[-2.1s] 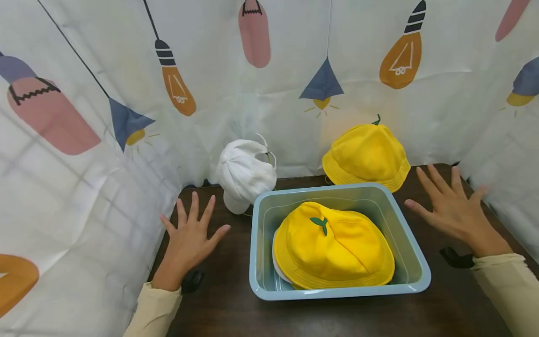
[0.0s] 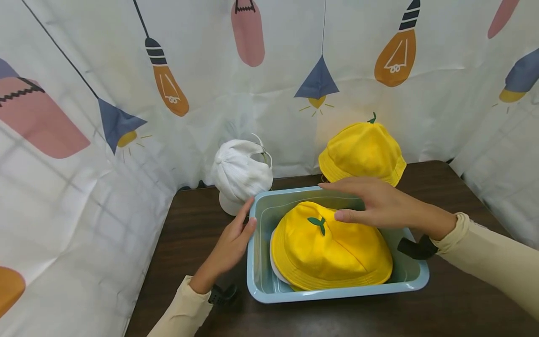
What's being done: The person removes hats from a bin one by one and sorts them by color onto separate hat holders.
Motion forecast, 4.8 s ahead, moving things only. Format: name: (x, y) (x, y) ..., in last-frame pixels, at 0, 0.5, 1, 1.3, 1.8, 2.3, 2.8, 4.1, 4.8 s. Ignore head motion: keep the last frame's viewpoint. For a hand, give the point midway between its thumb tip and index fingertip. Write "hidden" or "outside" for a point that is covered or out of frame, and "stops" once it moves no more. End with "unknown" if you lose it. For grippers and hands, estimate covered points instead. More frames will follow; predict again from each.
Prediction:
yellow hat with green sprout: (329, 247) (329, 247) (329, 248) (329, 248) (327, 245) (324, 239) (323, 234) (343, 191) (353, 162)
right hand: (322, 203) (310, 217) (310, 222) (312, 224) (314, 215) (316, 204) (321, 194) (348, 142) (363, 111)

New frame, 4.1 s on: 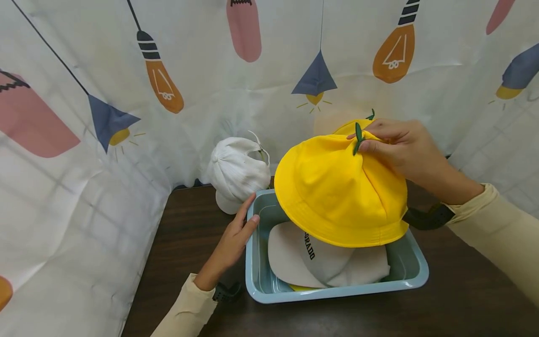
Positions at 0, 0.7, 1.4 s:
yellow hat with green sprout: (343, 189) (353, 159) (361, 126)
right hand: (348, 140) (363, 108) (379, 69)

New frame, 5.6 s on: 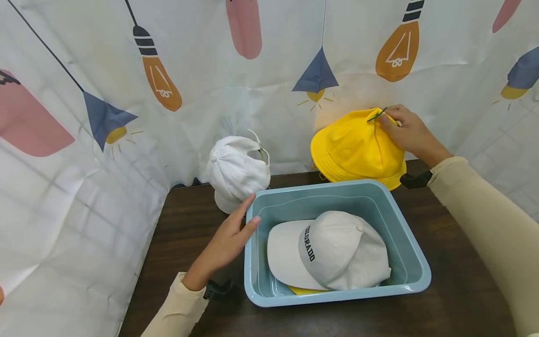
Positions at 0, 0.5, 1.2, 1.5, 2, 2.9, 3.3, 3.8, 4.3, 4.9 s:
left hand: (248, 207) (263, 172) (329, 129) (331, 130) (336, 134) (347, 133) (341, 138) (342, 140) (340, 140) (300, 142)
right hand: (371, 116) (397, 106) (404, 129) (400, 133) (395, 135) (391, 135) (387, 138) (384, 140) (386, 139) (370, 140)

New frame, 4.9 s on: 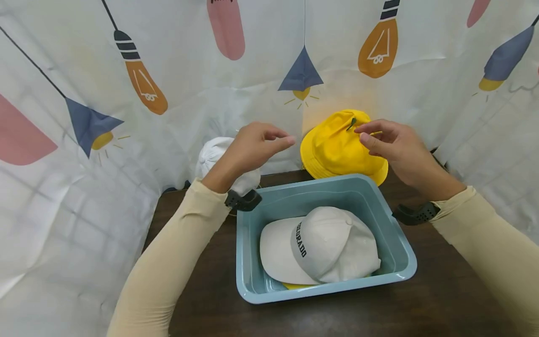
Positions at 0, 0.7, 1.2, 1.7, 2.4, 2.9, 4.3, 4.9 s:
white Colorado baseball cap: (322, 246) (322, 246) (322, 246) (321, 246) (318, 248) (319, 243) (325, 196) (287, 149)
left hand: (285, 140) (222, 197) (234, 208) stops
right hand: (353, 136) (317, 207) (318, 230) (327, 235) (325, 232) (319, 219) (332, 157) (288, 114)

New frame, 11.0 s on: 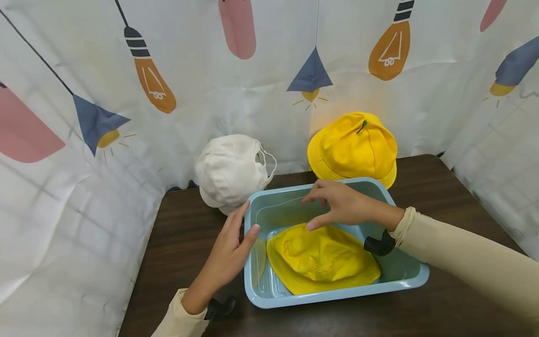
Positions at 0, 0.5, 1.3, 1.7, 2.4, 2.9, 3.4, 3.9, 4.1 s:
plain yellow bucket hat: (322, 257) (322, 257) (323, 258) (325, 257) (326, 256) (323, 250) (322, 244) (319, 236) (320, 230)
right hand: (297, 218) (308, 230) (315, 241) (312, 237) (310, 232) (309, 225) (310, 218) (319, 204) (324, 196)

